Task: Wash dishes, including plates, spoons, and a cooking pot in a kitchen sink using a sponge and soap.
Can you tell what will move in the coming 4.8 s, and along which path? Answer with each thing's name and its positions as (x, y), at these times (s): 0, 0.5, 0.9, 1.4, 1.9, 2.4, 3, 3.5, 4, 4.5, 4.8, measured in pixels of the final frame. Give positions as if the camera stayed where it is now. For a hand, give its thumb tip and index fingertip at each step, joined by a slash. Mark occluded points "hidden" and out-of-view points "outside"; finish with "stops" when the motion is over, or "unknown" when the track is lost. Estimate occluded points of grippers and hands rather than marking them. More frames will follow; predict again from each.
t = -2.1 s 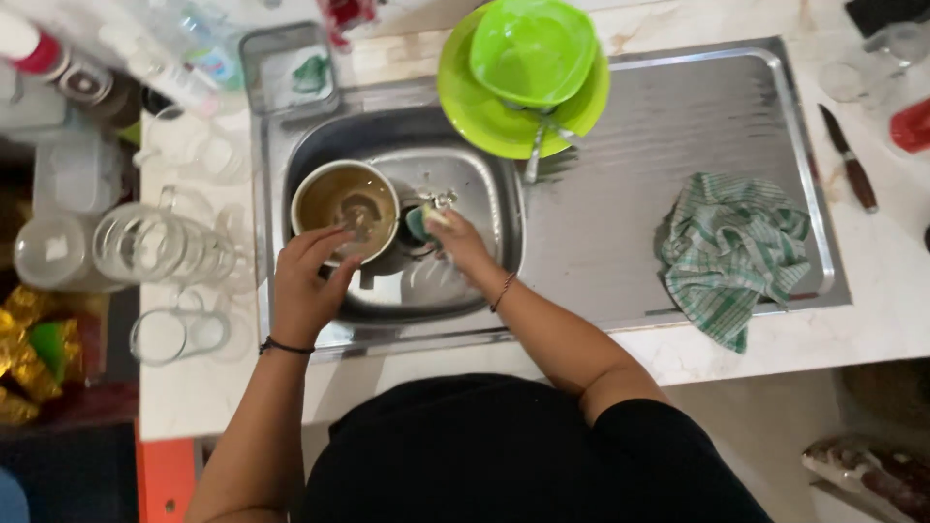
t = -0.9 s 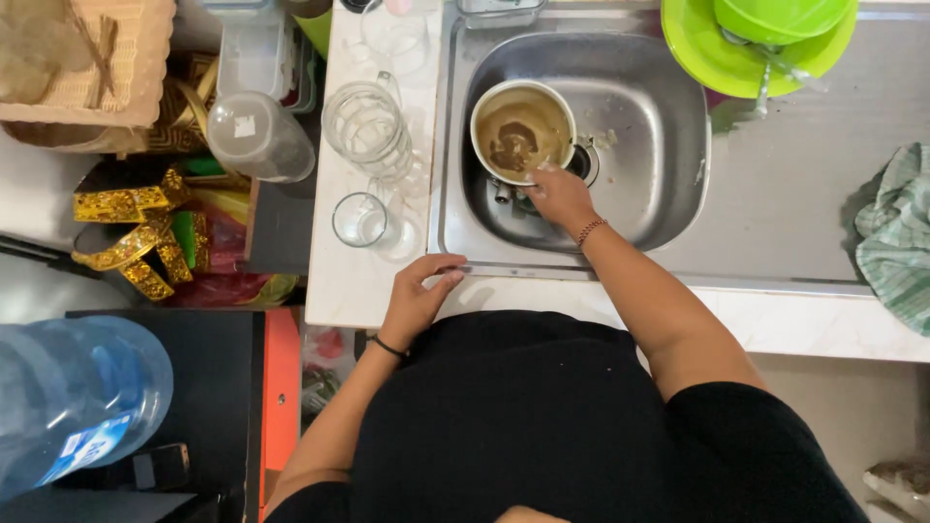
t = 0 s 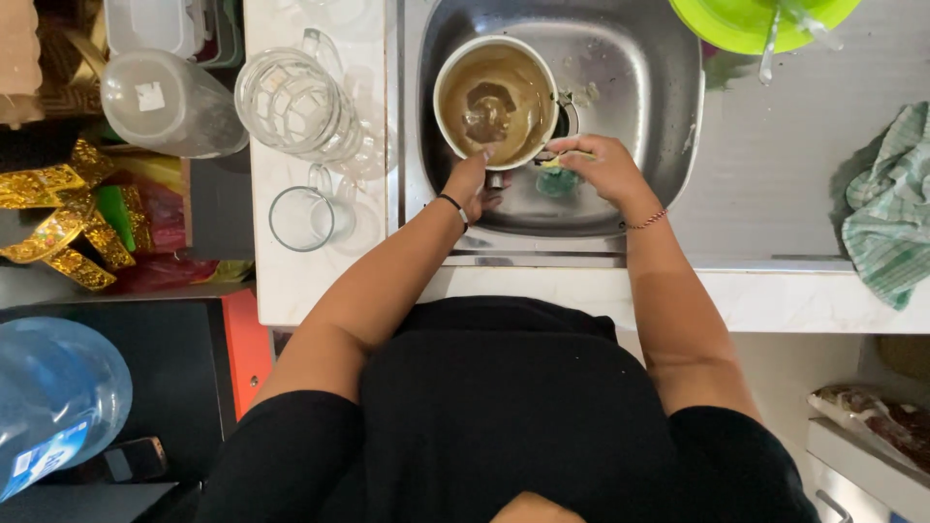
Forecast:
stained metal cooking pot: (496, 103) (501, 101) (519, 94) (523, 87) (539, 88) (549, 97) (515, 106) (519, 115) (523, 129) (532, 132) (536, 132)
green and yellow sponge: (558, 173) (565, 164) (558, 182) (551, 210) (557, 188) (551, 193) (551, 171) (486, 170) (500, 168) (490, 177) (494, 189)
left hand: (491, 151)/(494, 157) (480, 161)/(453, 135) (486, 157)/(445, 100) (485, 151)/(445, 91) (483, 148)/(460, 84) (495, 150)/(468, 94) (462, 167)/(424, 104) (462, 152)/(431, 108) (466, 150)/(443, 106) (472, 155)/(458, 107) (474, 153)/(458, 106)
right hand: (559, 163)/(550, 151) (578, 154)/(567, 135) (564, 177)/(557, 158) (551, 212)/(541, 195) (557, 197)/(542, 167) (558, 195)/(553, 171) (556, 143)/(549, 154) (483, 179)/(472, 149) (509, 191)/(502, 163) (493, 207)/(490, 168) (503, 202)/(500, 173)

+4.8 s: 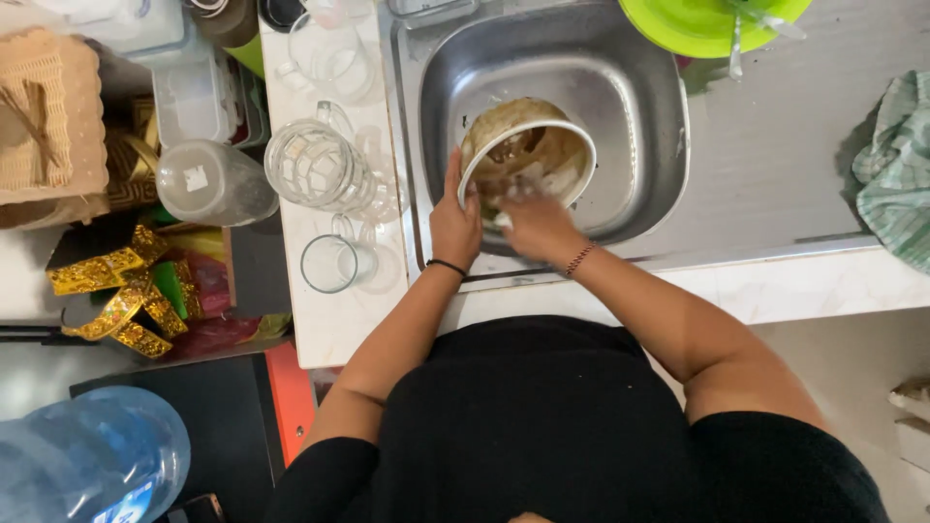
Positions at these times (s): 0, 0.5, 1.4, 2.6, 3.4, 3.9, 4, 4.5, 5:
stained metal cooking pot: (526, 154) (536, 153) (529, 148) (488, 159) (492, 165) (494, 156) (495, 146) (521, 147) (540, 154)
green and yellow sponge: (497, 212) (504, 205) (522, 204) outside outside outside (535, 50) (532, 174) (508, 206)
left hand: (472, 182)/(451, 142) (482, 183)/(459, 132) (482, 183)/(458, 139) (450, 205)/(421, 187) (452, 208)/(428, 191) (456, 197)/(426, 177) (458, 188)/(427, 166) (466, 181)/(448, 132) (478, 177)/(468, 128)
right hand: (507, 223)/(502, 197) (509, 215)/(504, 195) (537, 225)/(512, 200) outside outside outside (543, 37)/(525, 14) (529, 221)/(510, 187) (529, 230)/(516, 202)

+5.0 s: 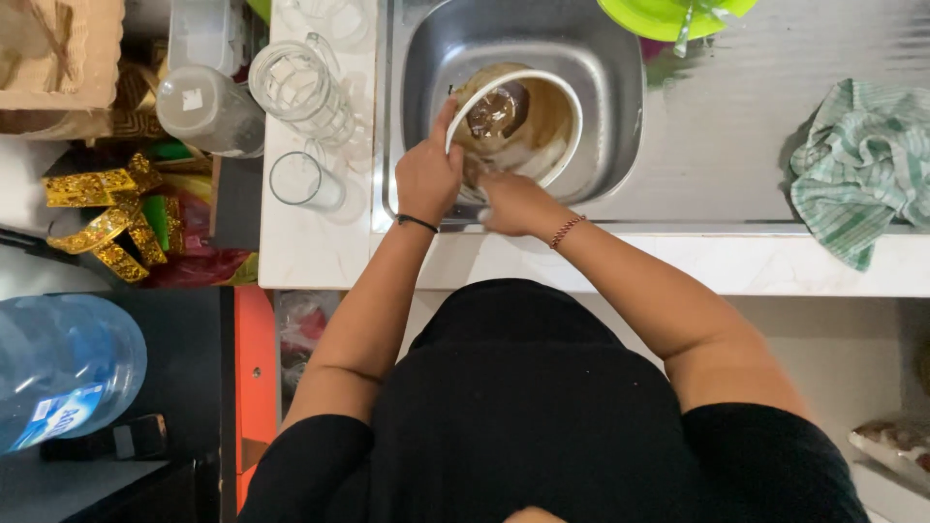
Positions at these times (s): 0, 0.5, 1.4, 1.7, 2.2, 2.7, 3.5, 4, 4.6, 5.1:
stained metal cooking pot: (513, 129) (507, 77) (513, 91) (515, 75) (513, 94) (501, 99) (487, 70) (502, 96) (515, 64) (504, 92)
green and yellow sponge: (481, 182) (478, 150) (495, 143) (487, 135) (486, 137) (485, 138) (478, 138) (497, 133) (483, 109) (482, 131)
left hand: (452, 144)/(446, 93) (444, 107)/(430, 64) (465, 106)/(435, 42) (463, 120)/(425, 74) (449, 111)/(447, 55) (446, 106)/(442, 56) (432, 97)/(420, 49) (458, 109)/(466, 61) (466, 104)/(457, 54) (457, 104)/(466, 62)
right hand: (497, 207)/(490, 179) (502, 174)/(474, 149) (517, 158)/(499, 141) (491, 156)/(481, 139) (489, 191)/(478, 158) (500, 174)/(481, 147) (494, 163)/(477, 135) (507, 168)/(490, 132) (490, 160)/(475, 137) (490, 171)/(472, 151)

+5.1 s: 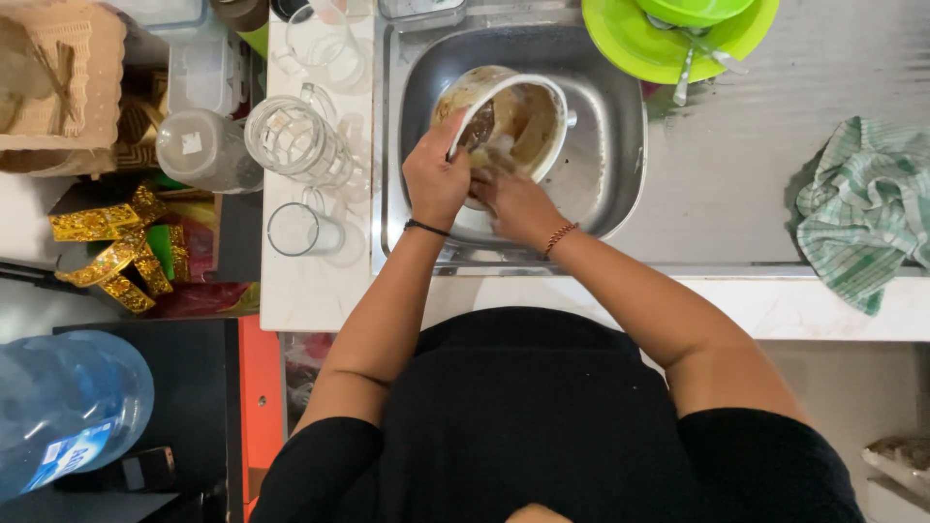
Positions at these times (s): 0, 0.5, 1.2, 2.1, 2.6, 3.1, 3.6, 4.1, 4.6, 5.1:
stained metal cooking pot: (500, 134) (498, 127) (497, 155) (501, 161) (504, 162) (492, 153) (497, 161) (504, 160) (492, 136) (486, 129)
green and yellow sponge: (481, 166) (476, 151) (514, 142) (469, 170) (468, 172) (485, 152) (511, 155) (473, 159) (460, 175) (462, 159)
left hand: (454, 145)/(462, 108) (449, 145)/(450, 106) (454, 157)/(471, 120) (452, 157)/(467, 126) (447, 149)/(459, 111) (435, 139)/(444, 104) (443, 147)/(455, 112) (445, 152)/(453, 118) (438, 137)/(448, 107) (427, 130)/(437, 96)
right hand: (489, 205)/(471, 185) (494, 200)/(472, 168) (514, 195)/(515, 181) (448, 197)/(456, 160) (464, 191)/(459, 172) (492, 168)/(491, 154) (503, 189)/(501, 167) (478, 178)/(470, 160) (469, 198)/(473, 177) (458, 211)/(462, 168)

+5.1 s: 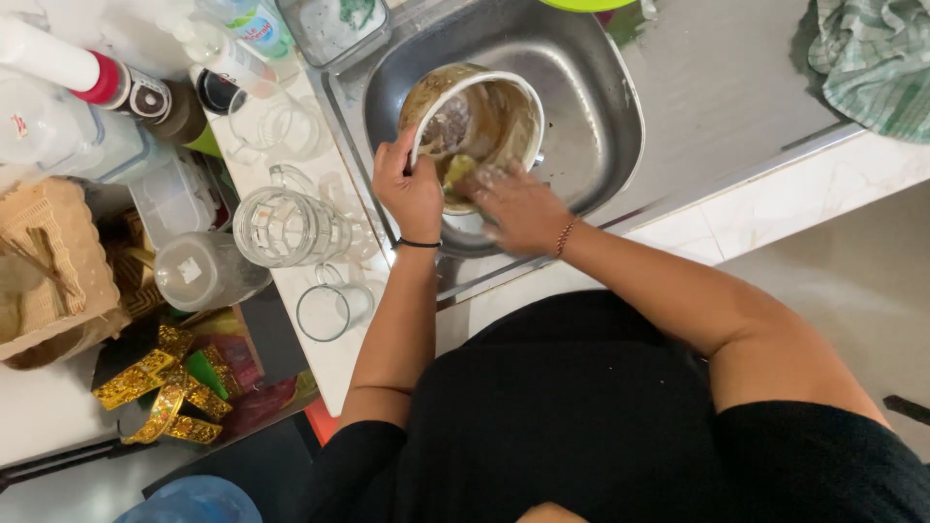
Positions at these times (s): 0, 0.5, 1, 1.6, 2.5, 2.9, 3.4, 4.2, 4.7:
stained metal cooking pot: (472, 135) (484, 140) (476, 120) (476, 125) (502, 147) (522, 158) (525, 157) (513, 151) (507, 148)
green and yellow sponge: (461, 173) (498, 170) (474, 171) (473, 166) (527, 148) (545, 202) (511, 207) (491, 148) (521, 145)
left hand: (417, 162)/(413, 127) (431, 152)/(420, 114) (432, 155)/(423, 172) (435, 157)/(427, 172) (451, 185)/(434, 146) (468, 185)/(458, 155) (468, 182)/(461, 145) (465, 177)/(455, 138) (458, 181)/(453, 139)
right hand: (477, 224)/(464, 181) (513, 187)/(492, 174) (495, 200)/(474, 166) (498, 202)/(481, 174) (543, 187)/(524, 179) (542, 201)/(531, 204) (524, 219)/(496, 198) (517, 170)/(503, 159) (530, 165)/(526, 160)

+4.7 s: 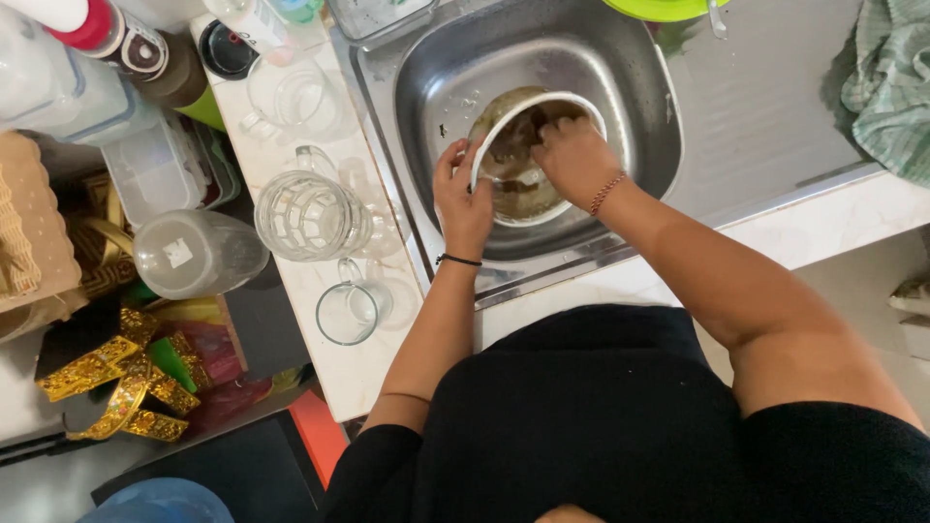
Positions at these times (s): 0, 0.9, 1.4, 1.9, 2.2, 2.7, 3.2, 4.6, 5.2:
stained metal cooking pot: (536, 155) (528, 173) (547, 172) (519, 170) (515, 169) (515, 163) (520, 170) (510, 163) (525, 172)
green and yellow sponge: (541, 151) (525, 111) (525, 101) (514, 116) (487, 140) (491, 133) (501, 141) (562, 110) (584, 119)
left hand: (480, 184)/(481, 139) (493, 190)/(494, 145) (501, 189)/(493, 151) (479, 185)/(481, 150) (481, 181)/(485, 154) (484, 179)/(485, 149) (486, 177)/(484, 149) (463, 170)/(453, 145) (472, 178)/(466, 149)
right hand: (549, 173)/(544, 168) (517, 122)/(520, 111) (528, 95)/(537, 94) (510, 114)/(524, 112) (492, 141)/(507, 131) (495, 141)/(509, 135) (504, 133)/(515, 129) (559, 108)/(577, 98) (565, 127)/(582, 118)

